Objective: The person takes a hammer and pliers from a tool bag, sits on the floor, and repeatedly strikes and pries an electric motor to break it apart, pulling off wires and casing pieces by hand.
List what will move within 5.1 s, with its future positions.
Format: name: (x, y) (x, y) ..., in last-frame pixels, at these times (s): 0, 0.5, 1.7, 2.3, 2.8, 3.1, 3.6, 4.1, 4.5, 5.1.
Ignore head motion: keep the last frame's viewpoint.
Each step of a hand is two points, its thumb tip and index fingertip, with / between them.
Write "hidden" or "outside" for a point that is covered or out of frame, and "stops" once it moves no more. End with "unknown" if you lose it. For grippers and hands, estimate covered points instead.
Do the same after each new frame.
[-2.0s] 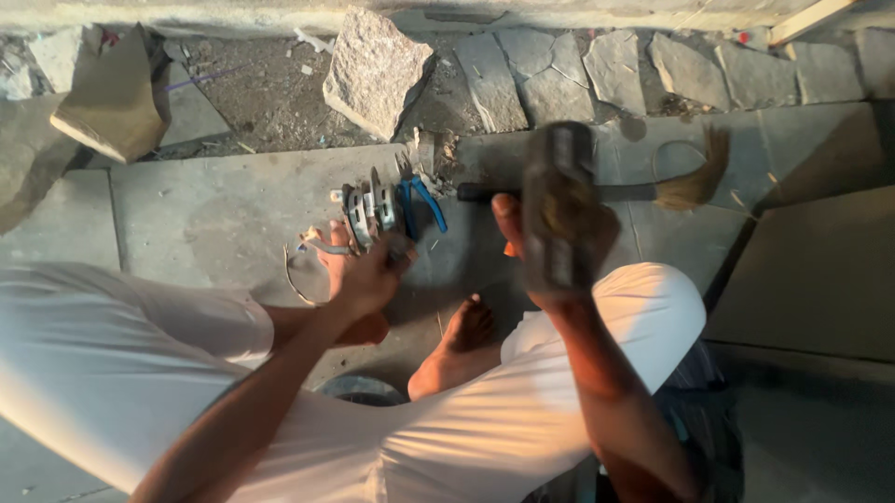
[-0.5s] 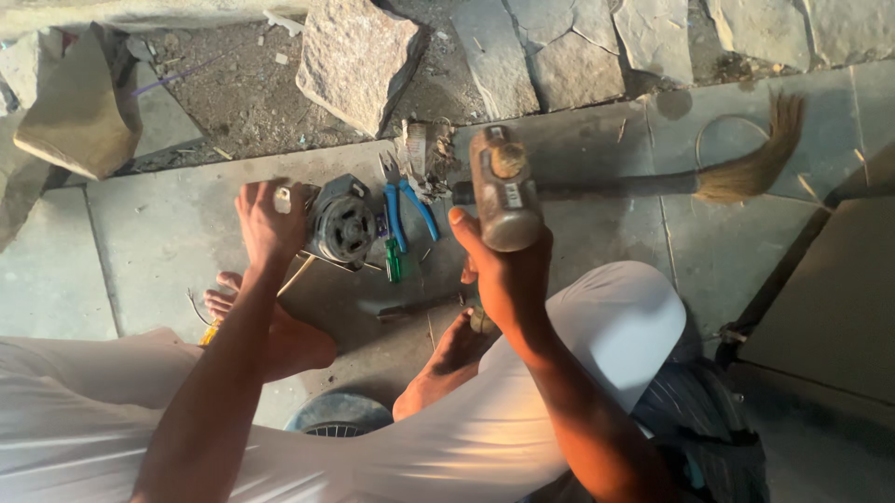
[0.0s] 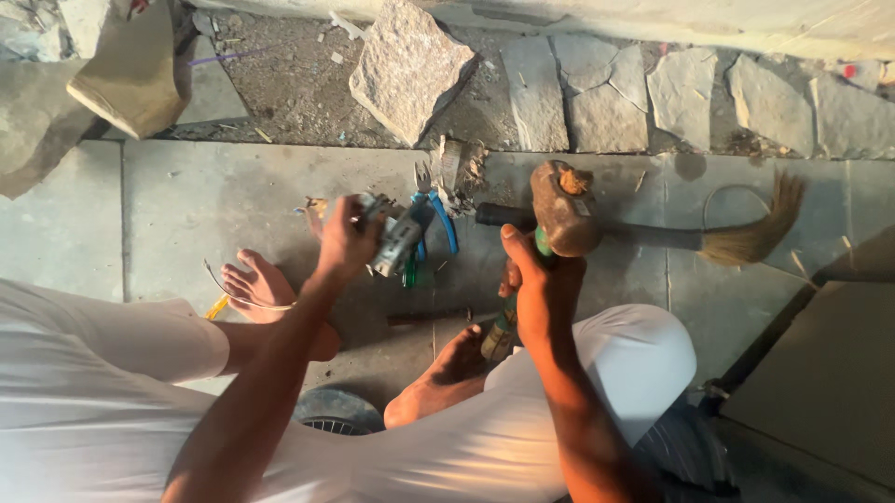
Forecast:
sledge hammer with green-wrapped wooden handle: (551, 238) (539, 241) (533, 243) (533, 242) (527, 242) (526, 243) (530, 245) (537, 253) (537, 246) (518, 249)
electric motor with wires: (383, 232) (405, 252) (403, 254) (397, 261) (395, 275) (396, 275) (409, 256) (370, 264) (359, 244) (359, 233)
left hand: (382, 213)/(359, 198) (406, 252)/(390, 238) (408, 253)/(386, 241) (412, 284)/(402, 274) (413, 303)/(407, 294) (409, 304)/(407, 291) (400, 261)/(411, 242) (382, 232)/(376, 217) (333, 148)/(316, 130) (395, 245)/(368, 206)
right hand: (507, 232)/(520, 259) (500, 240)/(513, 267) (494, 241)/(506, 271) (494, 240)/(508, 266) (486, 239)/(495, 266) (487, 241)/(496, 262) (490, 240)/(497, 272) (498, 246)/(507, 279) (498, 245)/(510, 276) (481, 247)/(489, 276)

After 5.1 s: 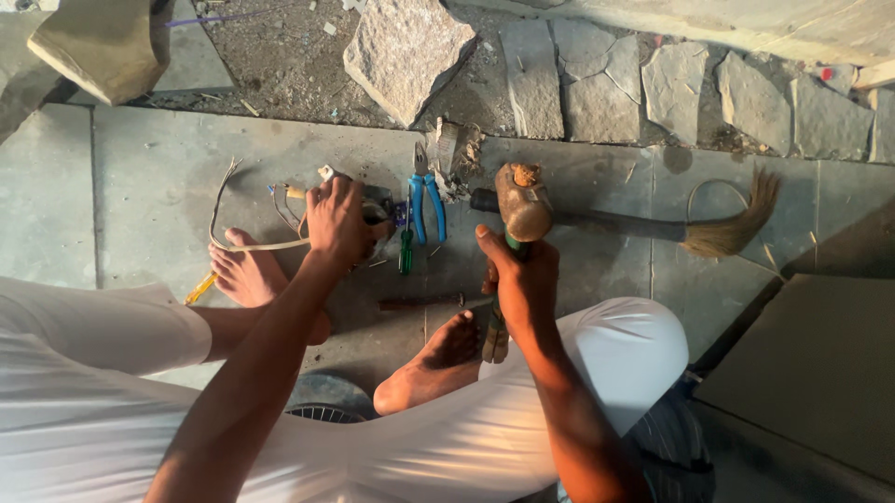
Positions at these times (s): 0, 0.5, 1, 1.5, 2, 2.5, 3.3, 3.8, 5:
sledge hammer with green-wrapped wooden handle: (519, 235) (520, 244) (517, 243) (515, 243) (516, 243) (508, 238) (497, 234) (491, 236) (434, 244)
electric motor with wires: (355, 214) (354, 232) (355, 229) (353, 226) (349, 226) (349, 223) (353, 215) (353, 179) (343, 177)
left hand: (388, 227)/(361, 186) (377, 228)/(361, 186) (376, 225)/(360, 187) (370, 221)/(354, 189) (370, 218)/(356, 188) (324, 155)/(308, 145) (346, 178)/(329, 184) (349, 178)/(348, 173) (297, 151)/(300, 157)
right hand: (482, 232)/(489, 261) (483, 238)/(487, 266) (479, 239)/(486, 268) (480, 237)/(486, 266) (479, 237)/(486, 264) (471, 237)/(484, 269) (461, 232)/(474, 262) (456, 236)/(468, 261) (421, 246)/(423, 255)

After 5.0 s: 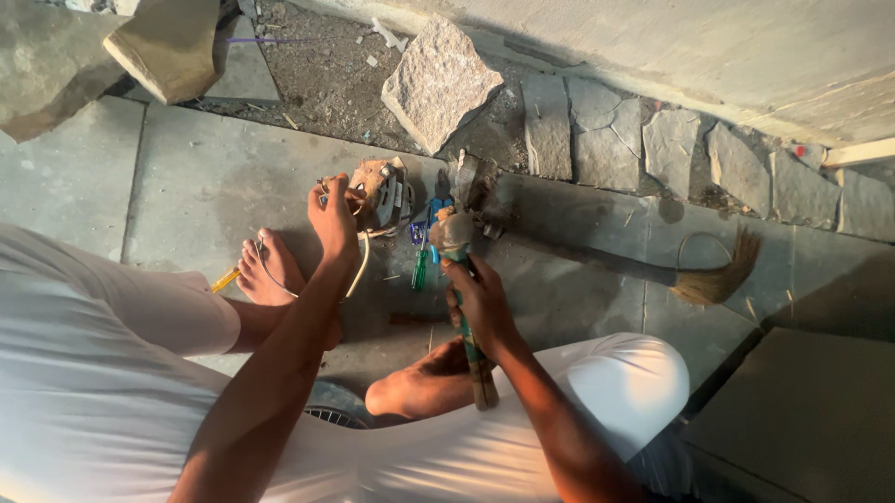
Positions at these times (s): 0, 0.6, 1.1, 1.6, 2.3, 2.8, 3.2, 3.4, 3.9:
sledge hammer with green-wrapped wooden handle: (456, 263) (438, 246) (415, 234) (427, 226) (428, 242) (416, 238) (464, 222) (421, 224) (439, 231)
electric motor with wires: (375, 194) (371, 192) (377, 191) (375, 186) (381, 189) (370, 176) (357, 161) (352, 156) (344, 163)
left hand: (335, 166)/(335, 172) (349, 167)/(358, 183) (362, 173)/(367, 212) (375, 174)/(375, 195) (398, 183)/(390, 195) (386, 168)/(374, 171) (350, 142)/(347, 166) (344, 133)/(338, 154) (332, 144)/(334, 173)
right hand: (445, 263)/(444, 272) (441, 250)/(431, 268) (413, 238)/(415, 242) (424, 230)/(424, 240) (427, 249)/(416, 268) (417, 244)/(410, 256) (462, 237)/(443, 225) (424, 224)/(411, 235) (425, 219)/(410, 228)

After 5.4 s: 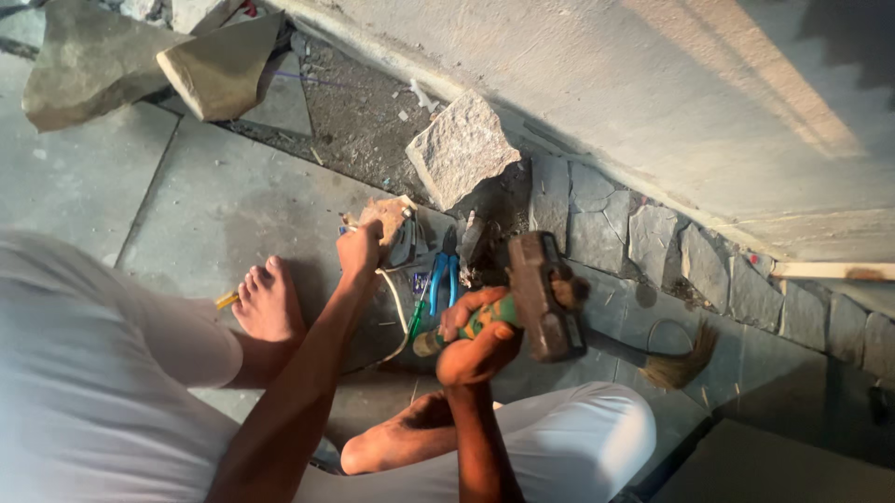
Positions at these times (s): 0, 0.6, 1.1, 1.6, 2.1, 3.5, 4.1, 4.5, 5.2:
sledge hammer with green-wrapped wooden handle: (515, 307) (472, 267) (450, 285) (434, 282) (514, 276) (430, 274) (424, 285) (427, 281) (413, 284)
electric motor with wires: (387, 231) (380, 224) (363, 202) (360, 219) (342, 219) (347, 244) (346, 236) (345, 234) (357, 232)
left hand: (375, 218)/(369, 229) (377, 213)/(376, 228) (352, 192)/(354, 203) (350, 209)/(350, 212) (337, 208)/(336, 214) (330, 246)/(281, 249) (363, 287)/(347, 279) (360, 287)/(340, 283) (369, 284)/(354, 278)
right hand: (507, 338)/(477, 300) (472, 286)/(449, 289) (449, 280)/(431, 289) (429, 284)/(422, 283) (496, 296)/(465, 280) (429, 274)/(409, 289) (424, 290)/(405, 304) (402, 294)/(402, 286) (400, 272)/(419, 254)

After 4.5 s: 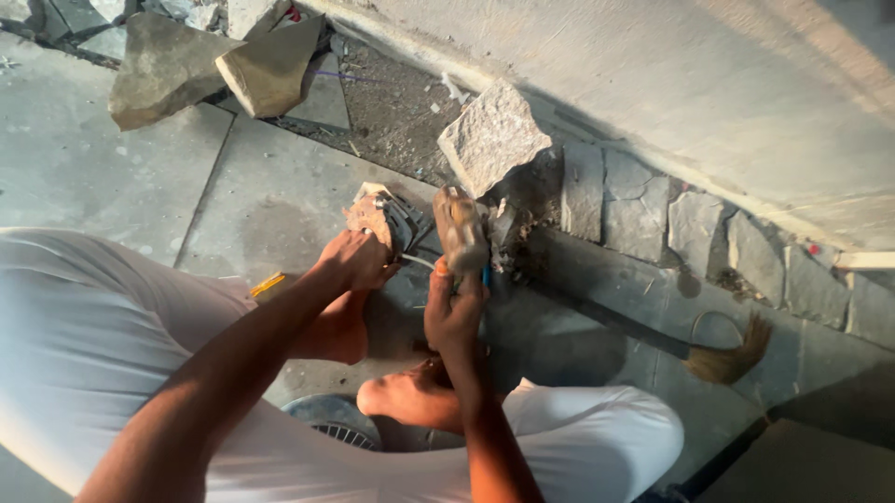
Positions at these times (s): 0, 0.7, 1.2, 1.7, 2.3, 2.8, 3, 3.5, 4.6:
sledge hammer with green-wrapped wooden handle: (460, 258) (447, 264) (475, 239) (465, 224) (433, 245) (463, 264) (491, 225) (456, 229) (543, 182)
electric motor with wires: (382, 221) (393, 219) (396, 215) (388, 214) (389, 217) (400, 223) (399, 216) (398, 218) (393, 223)
left hand: (397, 271)/(377, 267) (405, 268)/(391, 263) (415, 261)/(399, 256) (409, 264)/(401, 261) (396, 269)/(393, 259) (408, 269)/(391, 264) (411, 263)/(396, 259) (410, 267)/(393, 262) (407, 268)/(390, 264)
right hand: (437, 270)/(436, 264) (434, 251)/(453, 235) (456, 247)/(459, 236) (459, 224)/(452, 235) (435, 232)/(434, 237) (461, 246)/(453, 246) (484, 219)/(469, 240) (458, 224)/(453, 252) (520, 215)/(501, 216)

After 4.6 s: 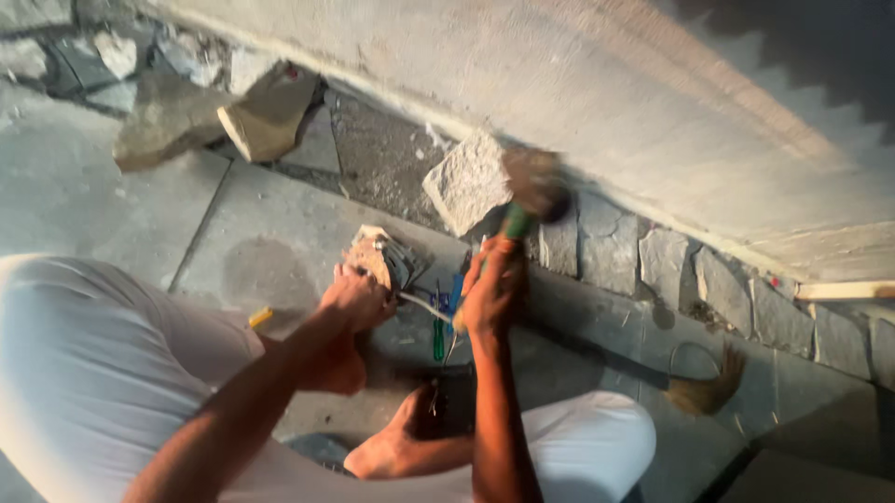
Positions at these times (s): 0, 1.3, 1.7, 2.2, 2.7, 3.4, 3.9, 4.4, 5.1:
sledge hammer with green-wrapped wooden handle: (519, 219) (526, 244) (443, 272) (582, 282) (566, 248) (541, 243) (478, 271) (497, 293) (494, 264)
left hand: (394, 304)/(377, 301) (390, 304)/(371, 297) (377, 306)/(365, 297) (382, 306)/(366, 301) (384, 304)/(365, 296) (381, 306)/(360, 296) (383, 312)/(364, 293) (387, 313)/(368, 297) (386, 305)/(372, 299)
right hand: (500, 250)/(482, 251) (516, 267)/(493, 274) (438, 272)/(430, 290) (542, 289)/(511, 271) (555, 267)/(523, 273) (526, 262)/(503, 271) (466, 270)/(453, 303) (462, 280)/(462, 290) (482, 251)/(476, 259)

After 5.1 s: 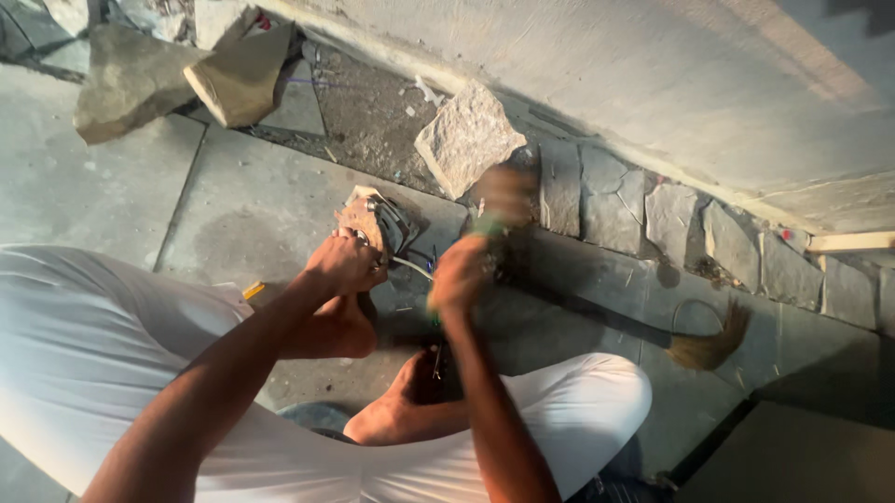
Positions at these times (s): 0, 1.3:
sledge hammer with green-wrapped wooden handle: (489, 226) (586, 255)
right hand: (475, 213)/(470, 221) (508, 253)/(492, 238)

